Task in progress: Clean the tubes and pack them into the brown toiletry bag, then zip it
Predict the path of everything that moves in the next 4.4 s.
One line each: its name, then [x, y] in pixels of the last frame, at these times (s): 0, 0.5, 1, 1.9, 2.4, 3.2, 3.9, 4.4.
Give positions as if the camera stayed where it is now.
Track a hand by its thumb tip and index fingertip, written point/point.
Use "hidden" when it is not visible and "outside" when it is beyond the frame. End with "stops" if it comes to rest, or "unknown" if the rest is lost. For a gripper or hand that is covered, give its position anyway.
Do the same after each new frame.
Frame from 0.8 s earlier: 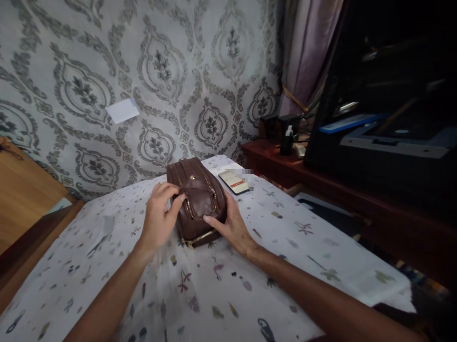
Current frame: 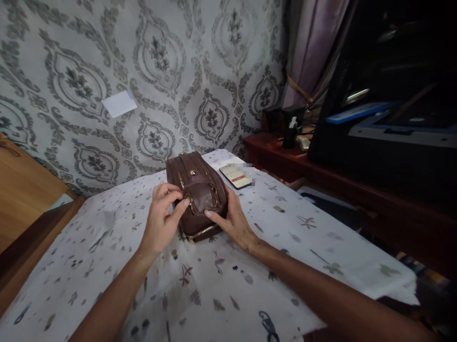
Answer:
left hand: [186, 197]/[186, 205] [188, 203]/[188, 211] [192, 221]/[199, 218] [217, 194]/[220, 193] [205, 184]/[215, 185] [216, 183]/[214, 189] [215, 187]/[215, 193] [218, 188]/[216, 194]
right hand: [206, 210]/[218, 180] [202, 214]/[217, 180] [202, 213]/[218, 181] [205, 214]/[218, 181] [208, 212]/[218, 181] [208, 210]/[218, 182] [216, 204]/[218, 182] [216, 204]/[218, 182]

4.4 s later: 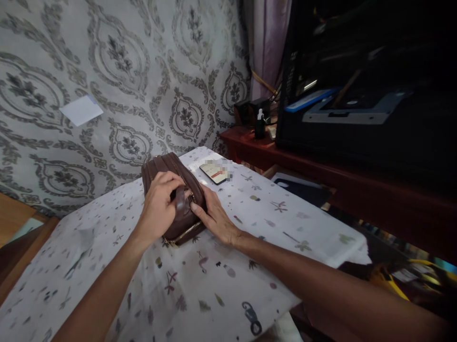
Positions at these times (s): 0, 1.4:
left hand: [189, 188]/[189, 194] [170, 219]/[182, 210]

